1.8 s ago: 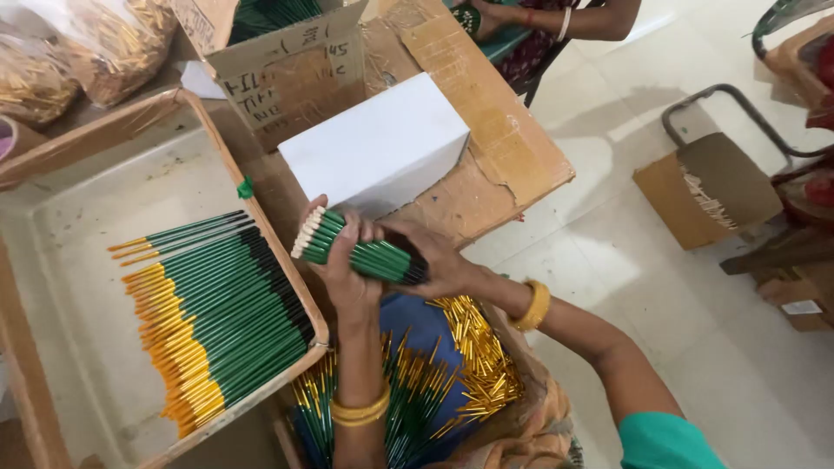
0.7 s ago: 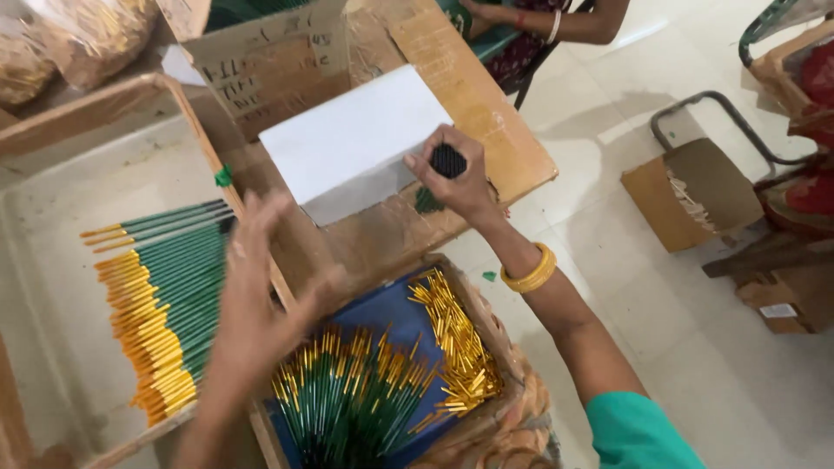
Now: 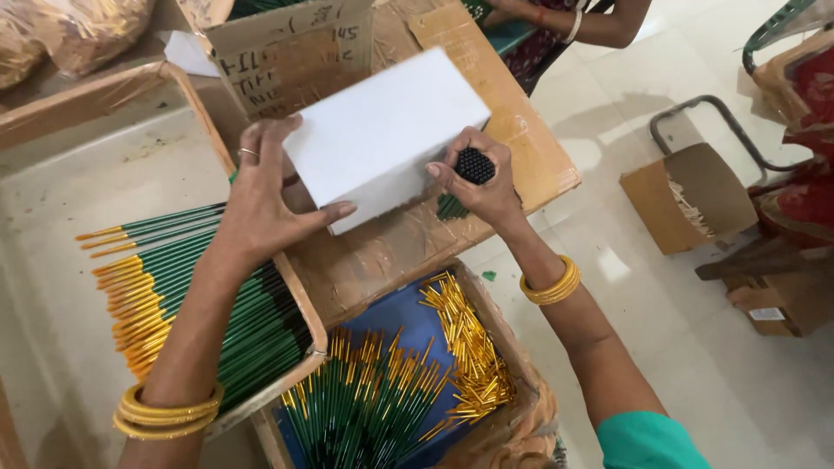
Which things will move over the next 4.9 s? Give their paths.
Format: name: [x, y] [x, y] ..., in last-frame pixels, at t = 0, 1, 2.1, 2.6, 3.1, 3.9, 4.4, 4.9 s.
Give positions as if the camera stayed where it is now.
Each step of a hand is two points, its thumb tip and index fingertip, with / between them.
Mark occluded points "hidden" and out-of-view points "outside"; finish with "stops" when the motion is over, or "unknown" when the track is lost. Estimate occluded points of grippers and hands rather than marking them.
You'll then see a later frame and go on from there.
bundle of green brush handles: [467, 180] [473, 124] [393, 106] [389, 107] [482, 74] [554, 118] [578, 110] [528, 80]
white cardboard box cover: [386, 138] [245, 56] [221, 90] [234, 90] [296, 86] [376, 151] [360, 161] [360, 161]
left hand: [352, 218]/[295, 120] [189, 112]/[186, 78] [185, 166]/[186, 152] [238, 181]/[208, 160] [251, 136]/[209, 92] [389, 216]/[372, 144] [550, 245]/[551, 187] [542, 229]/[550, 198]
right hand: [430, 166]/[451, 169] [454, 91]/[481, 91] [355, 99]/[379, 97] [352, 101]/[374, 99] [477, 20]/[495, 24] [535, 81]/[553, 89] [589, 55]/[600, 68] [511, 31]/[528, 32]

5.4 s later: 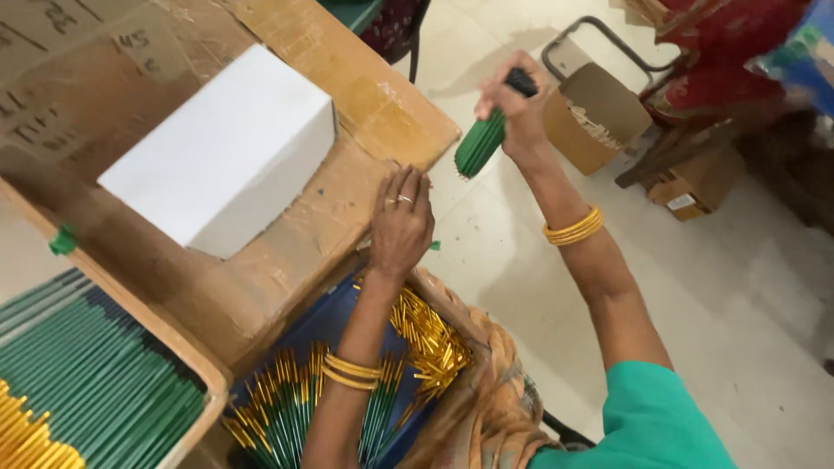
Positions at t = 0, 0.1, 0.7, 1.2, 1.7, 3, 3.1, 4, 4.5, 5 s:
bundle of green brush handles: [494, 124] [505, 144] [361, 402] [343, 442] [364, 426] [334, 426] [359, 433] [323, 425] [338, 417] [343, 420]
gold brush tip: hidden hidden hidden hidden hidden hidden hidden [359, 329] [371, 340] [381, 350]
left hand: [426, 204]/[422, 176] [431, 228]/[425, 211] [368, 403]/[387, 388] [361, 428]/[351, 418] [388, 427]/[380, 415] [369, 419]/[360, 409] [376, 423]/[358, 411] [359, 419]/[350, 408] [372, 410]/[362, 402] [378, 410]/[368, 404]
right hand: [482, 84]/[498, 87] [506, 102]/[520, 106] [400, 438]/[394, 450] [391, 346]/[372, 338] [374, 294]/[370, 291] [362, 354]/[366, 356] [365, 359]/[371, 360] [357, 332]/[355, 334] [369, 345]/[372, 348] [378, 349]/[379, 351]

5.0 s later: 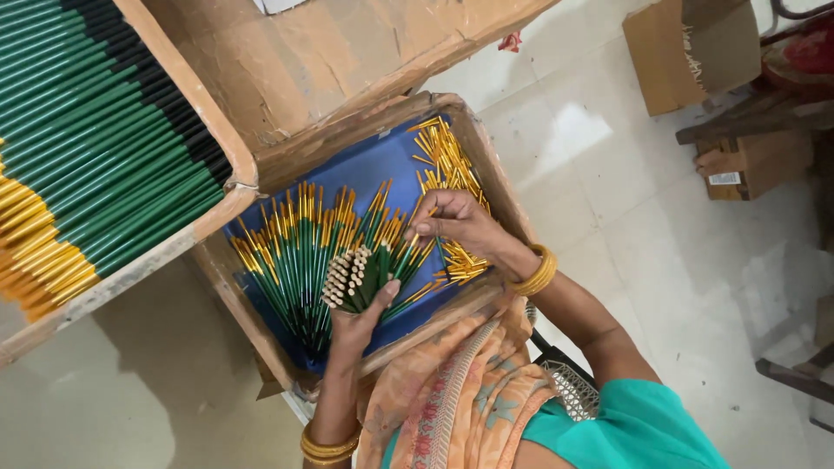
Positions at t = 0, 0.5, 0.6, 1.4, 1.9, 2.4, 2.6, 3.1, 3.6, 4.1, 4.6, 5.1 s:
bundle of green brush handles: [357, 283] [358, 293] [347, 304] [332, 309] [335, 285] [368, 293] [352, 301] [347, 283] [350, 285] [363, 296] [329, 302] [334, 293]
gold brush tip: hidden hidden hidden hidden hidden hidden hidden [407, 205] [407, 220] [408, 233] hidden hidden
left hand: [395, 285]/[385, 277] [372, 296]/[357, 274] [368, 295]/[352, 280] [355, 313]/[343, 311] [375, 293]/[367, 280] [387, 293]/[375, 279] [379, 304]/[363, 295] [384, 293]/[374, 281] [386, 294]/[379, 284] [393, 293]/[380, 283] [368, 300]/[350, 287] [378, 295]/[369, 284]
right hand: [422, 222]/[420, 226] [434, 231]/[450, 230] [438, 233]/[452, 234] [429, 175]/[433, 166] [404, 212]/[401, 218] [398, 233]/[400, 242] [406, 198]/[406, 189] [401, 214]/[398, 216] [408, 218]/[403, 224] [404, 237]/[404, 243] [409, 171]/[414, 166] [406, 220]/[403, 226]

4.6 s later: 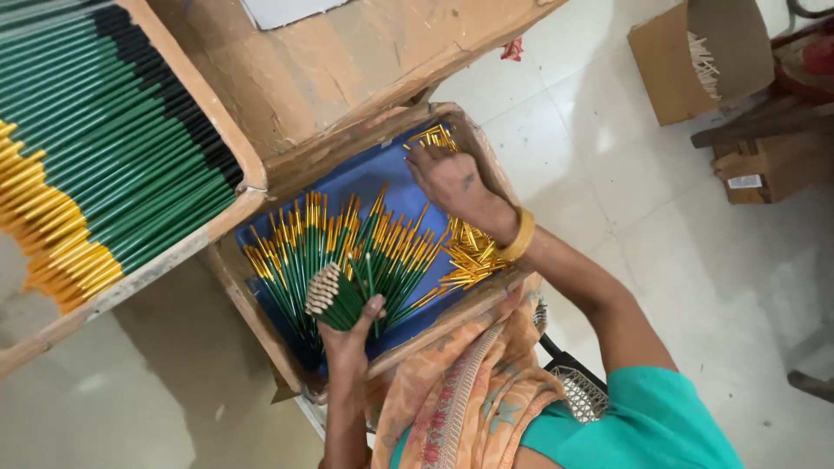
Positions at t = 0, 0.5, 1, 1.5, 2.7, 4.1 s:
bundle of green brush handles: [339, 300] [343, 290] [375, 299] [353, 304] [354, 308] [366, 300]
left hand: [376, 298]/[359, 286] [386, 292]/[377, 282] [397, 294]/[383, 279] [384, 307]/[372, 304] [384, 310]/[374, 311] [390, 295]/[375, 287]
right hand: [414, 172]/[419, 167] [411, 217]/[409, 224] [409, 231]/[414, 239] [416, 166]/[414, 156] [432, 165]/[427, 142] [413, 198]/[431, 195]

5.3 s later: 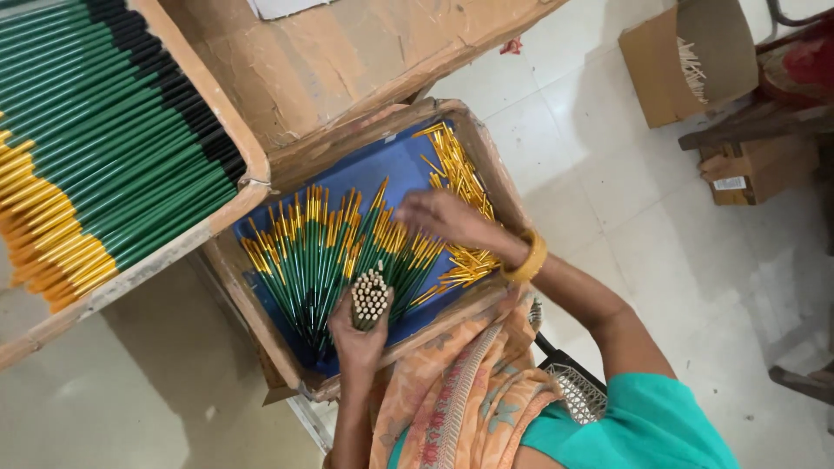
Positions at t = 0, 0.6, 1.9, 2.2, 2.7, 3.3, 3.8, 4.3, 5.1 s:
bundle of green brush handles: [369, 301] [336, 297] [339, 295] [342, 291] [384, 313] [335, 305] [351, 286] [367, 297] [336, 292]
gold brush tip: hidden hidden [389, 183] [402, 220] [407, 242] hidden hidden hidden hidden
gold brush tip: hidden hidden hidden hidden hidden hidden [424, 215] [414, 241] hidden
left hand: [387, 292]/[374, 287] [369, 297]/[353, 283] [374, 299]/[363, 283] [379, 296]/[376, 285] [387, 315]/[380, 299] [367, 308]/[361, 304] [392, 292]/[386, 285] [397, 290]/[388, 285] [375, 296]/[373, 286]
right hand: [404, 214]/[404, 215] [410, 156]/[413, 145] [403, 177]/[403, 173] [404, 216]/[400, 221] [403, 244]/[407, 252] [425, 172]/[427, 163] [427, 208]/[425, 213] [416, 231]/[416, 238] [397, 221]/[391, 225]

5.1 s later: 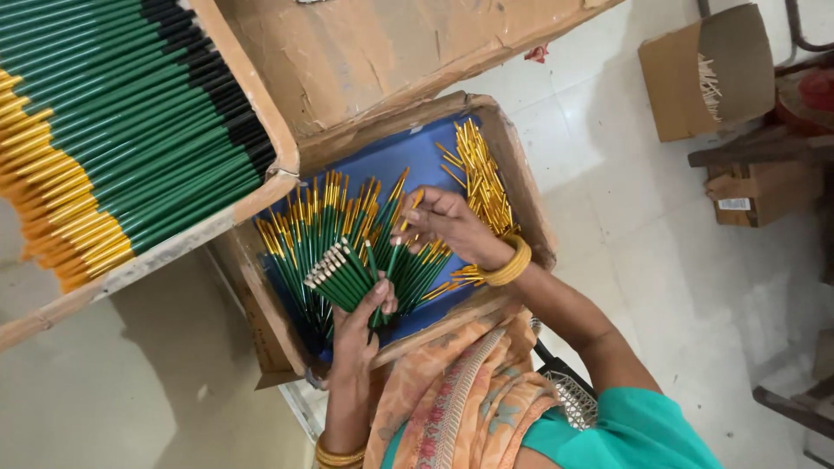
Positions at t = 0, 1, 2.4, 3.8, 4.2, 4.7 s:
bundle of green brush handles: [344, 279] [344, 287] [351, 271] [352, 278] [356, 279] [352, 295]
gold brush tip: hidden hidden hidden [420, 197] [423, 222] hidden
left hand: [384, 286]/[381, 276] [387, 290]/[377, 279] [390, 280]/[385, 266] [388, 286]/[382, 273] [393, 285]/[390, 278] [381, 297]/[374, 293]
right hand: [414, 212]/[407, 215] [420, 204]/[415, 204] [433, 186]/[432, 185] [418, 205]/[418, 200] [423, 220]/[423, 223] [457, 155]/[459, 147]

